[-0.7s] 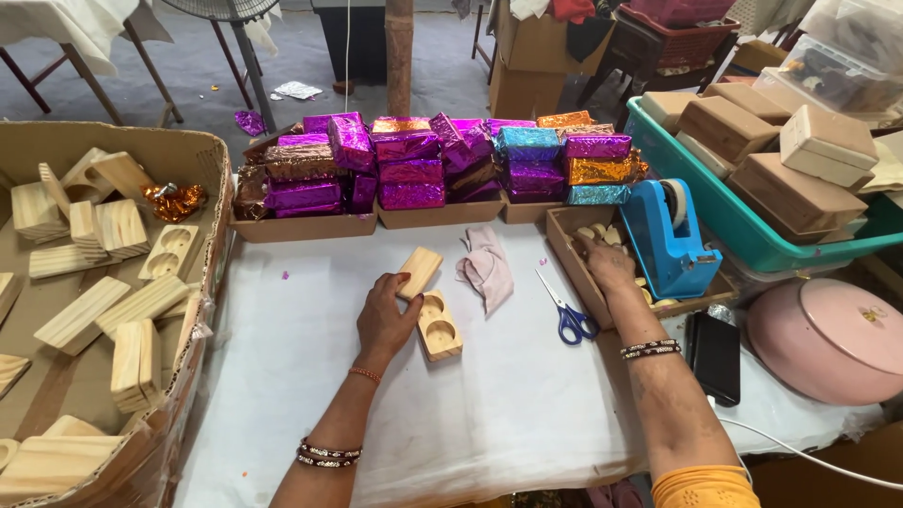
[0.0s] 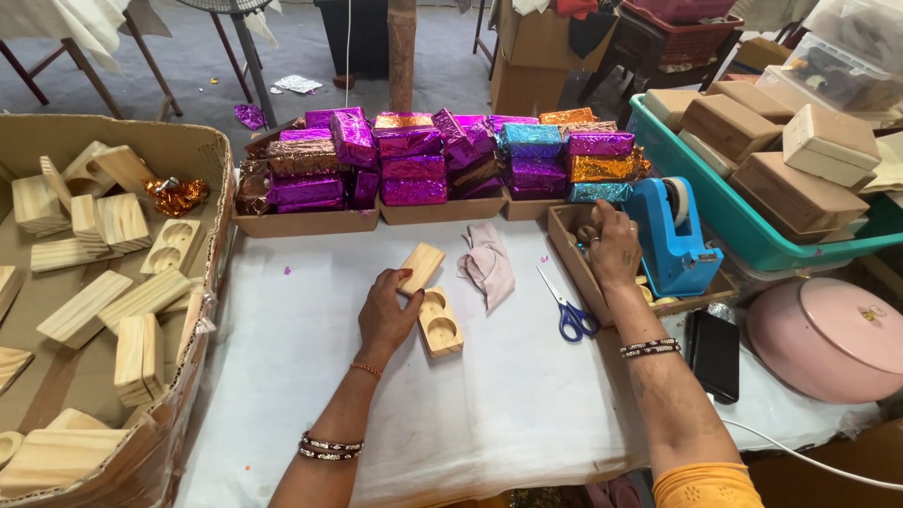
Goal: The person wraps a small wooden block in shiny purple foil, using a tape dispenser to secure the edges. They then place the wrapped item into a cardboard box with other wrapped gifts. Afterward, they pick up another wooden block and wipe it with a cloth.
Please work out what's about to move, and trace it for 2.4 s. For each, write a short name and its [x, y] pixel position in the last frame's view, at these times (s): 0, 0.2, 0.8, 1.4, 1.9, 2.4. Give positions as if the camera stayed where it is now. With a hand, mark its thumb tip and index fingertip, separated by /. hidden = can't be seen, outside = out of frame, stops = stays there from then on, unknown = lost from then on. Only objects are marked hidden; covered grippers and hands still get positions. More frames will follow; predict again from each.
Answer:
right hand: [594, 230]/[597, 202] [590, 231]/[606, 196] [605, 239]/[606, 228] [579, 249]/[591, 243] [586, 230]/[593, 229] [607, 254]/[607, 247]

